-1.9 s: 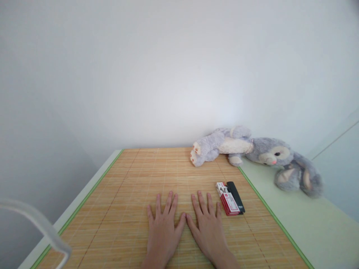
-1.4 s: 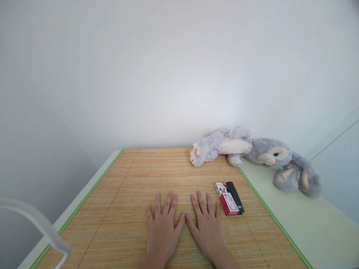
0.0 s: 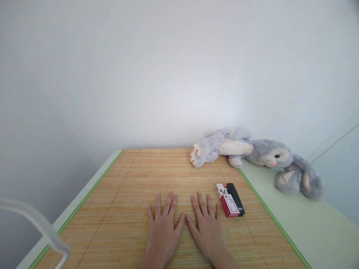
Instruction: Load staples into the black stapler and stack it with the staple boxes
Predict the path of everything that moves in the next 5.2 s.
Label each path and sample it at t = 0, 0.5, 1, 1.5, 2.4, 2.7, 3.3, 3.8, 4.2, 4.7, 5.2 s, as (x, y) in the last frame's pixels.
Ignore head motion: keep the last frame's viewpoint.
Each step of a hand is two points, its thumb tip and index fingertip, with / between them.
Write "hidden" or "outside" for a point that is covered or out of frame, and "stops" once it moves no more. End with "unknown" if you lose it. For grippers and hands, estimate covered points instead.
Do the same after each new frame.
black stapler: (236, 199) (236, 199) (236, 199) (236, 199) (236, 199) (236, 199) (236, 199) (231, 200) (188, 210) (198, 210) (198, 207)
small white box with black picture: (222, 189) (222, 189) (222, 189) (222, 189) (222, 189) (222, 189) (222, 189) (219, 190) (179, 199) (176, 201) (176, 201)
red-bordered white staple box: (231, 205) (231, 205) (231, 205) (231, 205) (231, 205) (231, 205) (231, 205) (225, 203) (177, 219) (161, 216) (150, 229)

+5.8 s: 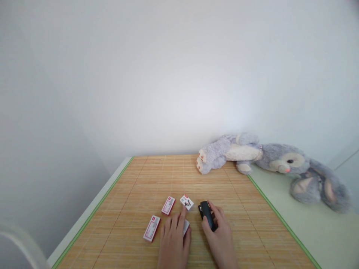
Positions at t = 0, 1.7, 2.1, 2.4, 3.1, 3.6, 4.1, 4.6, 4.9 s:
red and white staple box with grey picture: (186, 227) (196, 244) (195, 239) (189, 239) (189, 239) (182, 240) (179, 240) (179, 238) (193, 237)
left hand: (187, 229)/(187, 212) (193, 257)/(193, 239) (184, 248)/(183, 235) (184, 252)/(182, 222) (183, 249)/(181, 222) (180, 248)/(181, 237) (179, 248)/(180, 239) (178, 250)/(181, 239) (180, 250)/(182, 235)
right hand: (207, 217)/(208, 203) (206, 239)/(205, 252) (205, 233)/(211, 246) (196, 218)/(193, 218) (185, 217)/(186, 222) (189, 241)/(185, 245) (186, 246)/(185, 246) (180, 246)/(182, 245) (201, 246)/(199, 237)

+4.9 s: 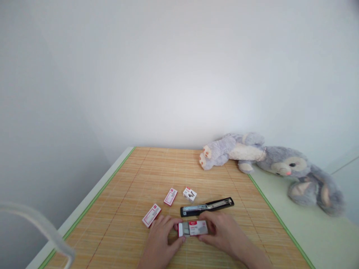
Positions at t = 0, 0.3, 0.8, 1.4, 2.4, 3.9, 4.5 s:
black stapler: (206, 207) (206, 207) (208, 208) (194, 206) (204, 212) (192, 206) (188, 209)
small white box with black picture: (190, 194) (190, 194) (190, 194) (190, 194) (190, 194) (178, 198) (176, 194)
red and white staple box with grey picture: (195, 228) (191, 228) (190, 227) (190, 227) (158, 228) (174, 215) (176, 209)
left hand: (182, 239)/(185, 225) (186, 238)/(187, 221) (196, 236)/(193, 211) (192, 231)/(194, 215) (162, 226)/(158, 219) (174, 212)/(173, 198) (175, 213)/(180, 198)
right hand: (202, 237)/(201, 228) (198, 238)/(192, 231) (227, 213)/(223, 197) (193, 210)/(193, 205) (203, 216)/(203, 212) (188, 204)/(185, 193) (192, 232)/(189, 216)

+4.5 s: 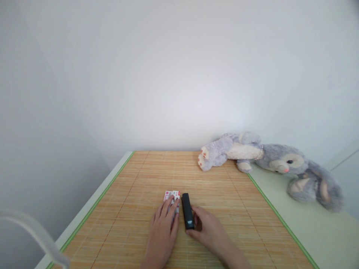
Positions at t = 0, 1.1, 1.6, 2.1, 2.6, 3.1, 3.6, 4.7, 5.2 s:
black stapler: (188, 211) (147, 205) stops
small white box with black picture: (176, 197) (143, 192) stops
red-bordered white staple box: (168, 197) (137, 192) stops
red and white staple box with grey picture: (176, 211) hidden hidden hidden (140, 211) stops
left hand: (175, 215)/(180, 200) (139, 208)/(145, 194) (139, 207)/(145, 194) (140, 207)/(147, 194) (138, 207)/(143, 197) (191, 217)/(190, 198) (190, 215)/(188, 195) stops
right hand: (192, 233)/(189, 218) (144, 226)/(151, 203) (143, 225)/(151, 204) (145, 225)/(151, 205) (161, 227)/(163, 203) (201, 213)/(204, 196) (198, 214)/(203, 196) unknown

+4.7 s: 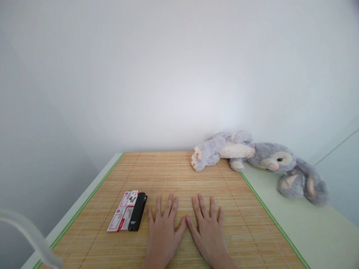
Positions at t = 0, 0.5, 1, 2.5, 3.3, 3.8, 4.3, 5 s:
black stapler: (138, 211) (138, 211) (138, 211) (138, 211) (138, 211) (138, 210) (174, 206) (187, 204)

